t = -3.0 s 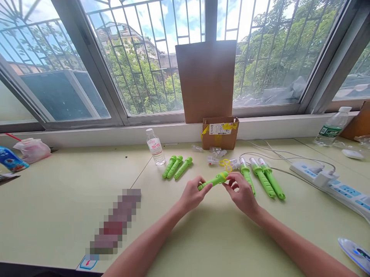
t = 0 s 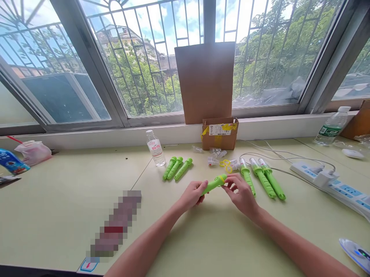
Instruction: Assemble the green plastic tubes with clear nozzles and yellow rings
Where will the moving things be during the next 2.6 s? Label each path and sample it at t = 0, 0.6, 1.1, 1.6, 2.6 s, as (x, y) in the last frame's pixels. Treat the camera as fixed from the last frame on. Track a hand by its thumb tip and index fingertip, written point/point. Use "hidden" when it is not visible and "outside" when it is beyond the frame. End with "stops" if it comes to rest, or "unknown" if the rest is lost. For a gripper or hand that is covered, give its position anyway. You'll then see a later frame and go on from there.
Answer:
small yellow ring: (222, 180) (222, 179) (222, 178) (222, 177) (216, 172)
left hand: (209, 181)/(208, 195) (212, 184)/(207, 195) (210, 181)/(210, 196) (215, 189)/(205, 194) (211, 184)/(202, 190)
right hand: (224, 185)/(225, 185) (222, 188)/(224, 185) (226, 185)/(227, 184) (226, 185)/(224, 187) (246, 166)/(235, 166)

